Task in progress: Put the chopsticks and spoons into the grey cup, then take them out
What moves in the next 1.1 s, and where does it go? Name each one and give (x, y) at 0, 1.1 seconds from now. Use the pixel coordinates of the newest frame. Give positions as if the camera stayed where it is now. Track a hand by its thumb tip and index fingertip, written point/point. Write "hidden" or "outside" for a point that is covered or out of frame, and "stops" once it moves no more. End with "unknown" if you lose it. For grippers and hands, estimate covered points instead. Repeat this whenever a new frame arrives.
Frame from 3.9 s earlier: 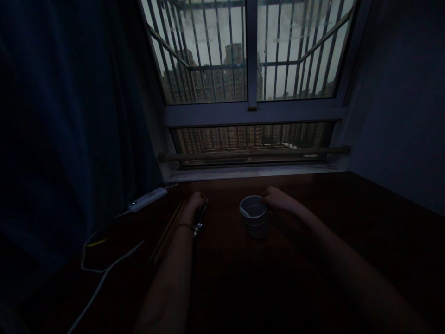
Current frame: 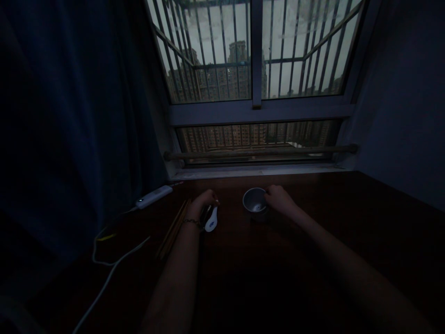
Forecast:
right hand: (267, 195)/(266, 199) (256, 185)/(254, 188)

